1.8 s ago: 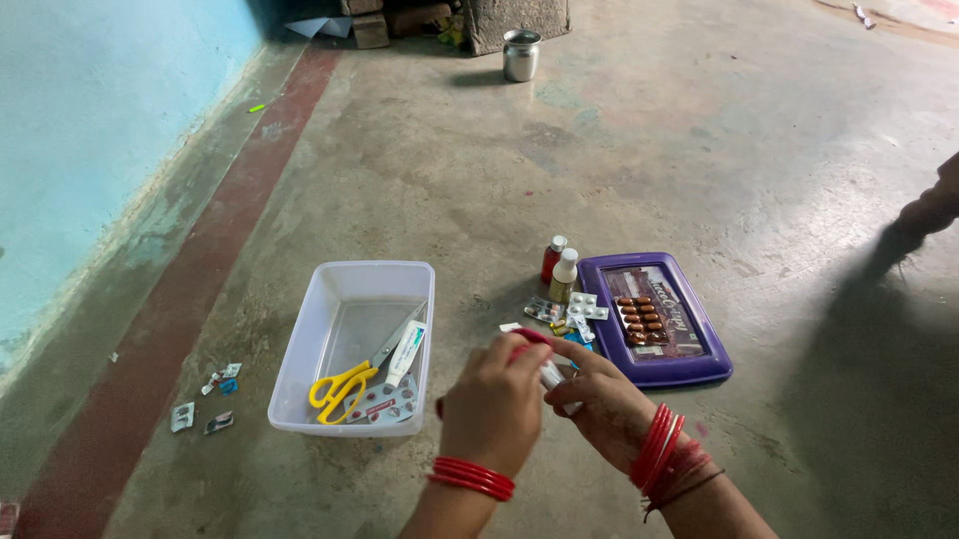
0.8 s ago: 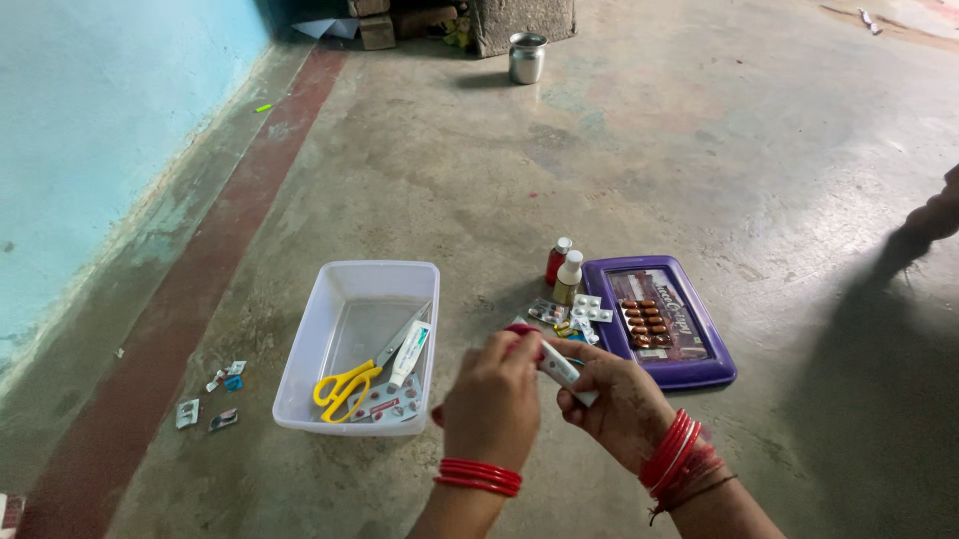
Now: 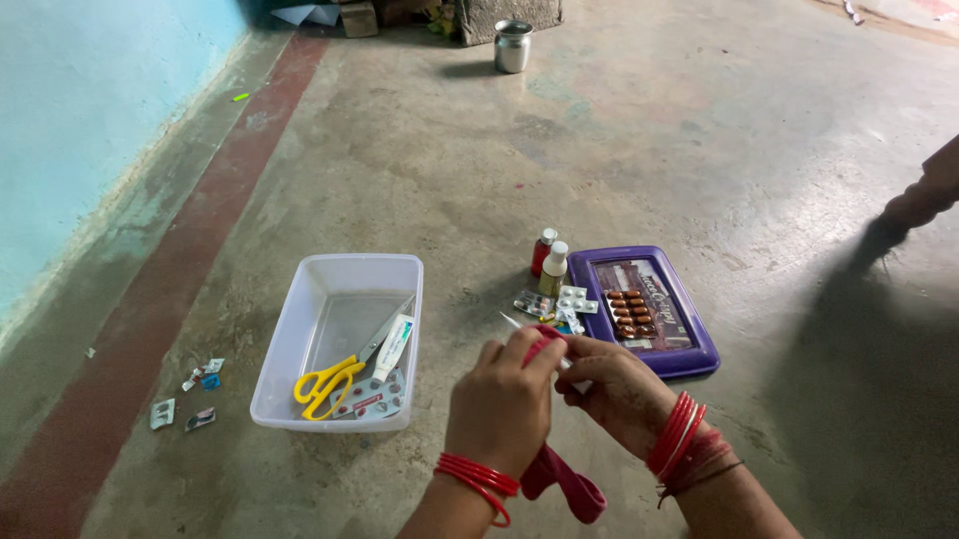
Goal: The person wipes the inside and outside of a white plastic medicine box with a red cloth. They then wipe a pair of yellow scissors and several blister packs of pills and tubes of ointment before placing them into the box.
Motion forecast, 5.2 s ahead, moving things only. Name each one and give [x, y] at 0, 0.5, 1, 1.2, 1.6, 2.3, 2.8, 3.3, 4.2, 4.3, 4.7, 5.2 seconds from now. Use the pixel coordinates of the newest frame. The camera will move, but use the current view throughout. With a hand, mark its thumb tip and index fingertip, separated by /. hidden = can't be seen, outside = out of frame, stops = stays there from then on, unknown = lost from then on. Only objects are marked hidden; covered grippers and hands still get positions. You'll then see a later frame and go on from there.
red cloth: [557, 472] [568, 468] [533, 439] [526, 328] [513, 425] [510, 333] [432, 396] [434, 401] [445, 406] stops
white and orange ointment tube: [524, 331] [572, 357] [555, 353] [552, 351] [548, 357] [547, 354] [550, 355] [552, 356] [526, 338] [507, 339] [378, 316] [395, 319]
left hand: [548, 374]/[557, 342] [550, 371]/[556, 340] [534, 362]/[539, 332] [538, 366]/[543, 333] [515, 350]/[520, 324] [531, 370]/[536, 340] [534, 363]/[539, 336] [540, 360]/[544, 333] [527, 356]/[520, 343] [513, 353]/[512, 336] [375, 334]/[375, 316] [431, 294]/[434, 284]
right hand: [562, 367]/[537, 342] [588, 352]/[557, 334] [577, 355]/[540, 335] [577, 346]/[541, 330] [567, 365]/[539, 336] [553, 369]/[529, 339] [568, 347]/[534, 334] [566, 346]/[540, 337] [539, 371]/[538, 343] [512, 382]/[520, 343] [494, 377]/[494, 350] [561, 359]/[555, 352]

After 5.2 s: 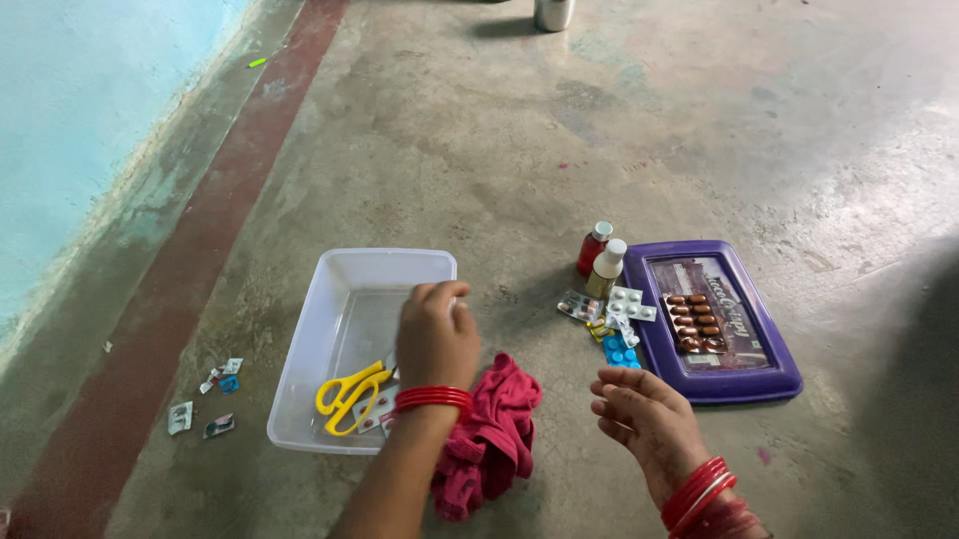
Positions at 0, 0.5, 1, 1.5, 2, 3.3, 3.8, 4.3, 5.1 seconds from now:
red cloth: [491, 434] [491, 434] [459, 453] [656, 461] [625, 416] [640, 537] [623, 533] [657, 444] [666, 442]
white and orange ointment tube: [420, 336] [440, 342] stops
small silver capsule blister pack: [580, 307] [580, 309] [646, 390] [642, 398] [638, 407] [639, 406] [640, 413] [656, 404] [664, 399]
left hand: [461, 309]/[464, 296] [575, 313]/[560, 296] [569, 387]/[561, 369] [634, 416]/[639, 384] [627, 409]/[634, 378] [622, 402]/[625, 379] [627, 411]/[631, 377] [645, 432]/[655, 407] [653, 426]/[661, 398]
right hand: [611, 388]/[602, 376] [635, 383]/[626, 375] [656, 363]/[628, 356] [659, 370]/[609, 376] [676, 364]/[623, 363] [700, 338]/[606, 360] [699, 338]/[604, 366] [715, 345]/[616, 368] [690, 345]/[607, 375]

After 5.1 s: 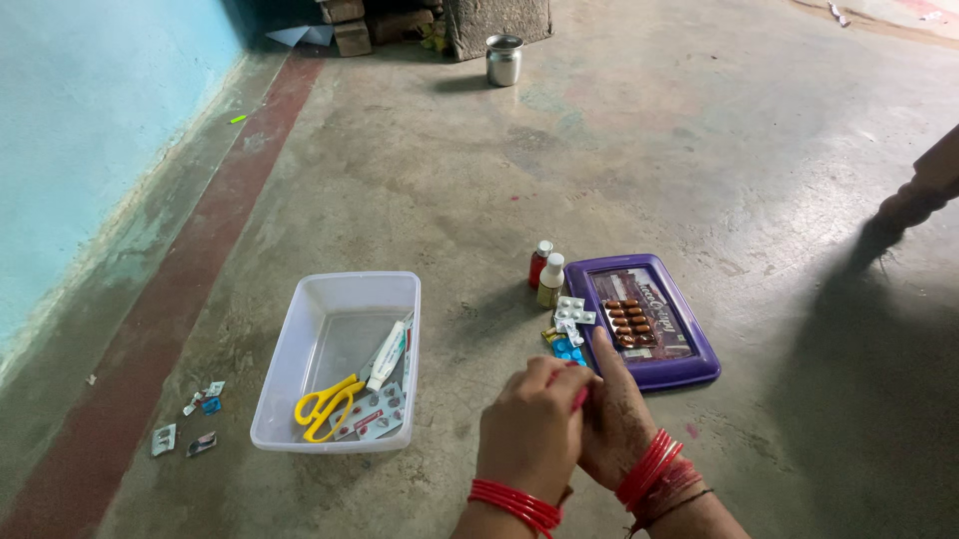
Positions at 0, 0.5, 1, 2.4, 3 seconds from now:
red cloth: [577, 397] [576, 511] [560, 466] [576, 454] [536, 371]
small silver capsule blister pack: [585, 372] [588, 369] [561, 388] [578, 371] [555, 391]
left hand: [573, 391]/[579, 368] [583, 416]/[593, 393] [553, 375]/[559, 352] [574, 402]/[576, 373] [542, 373]/[541, 350]
right hand: [600, 325]/[540, 358] [636, 312]/[557, 347] [597, 316]/[530, 351] [590, 330]/[539, 356] [568, 335]/[530, 356]

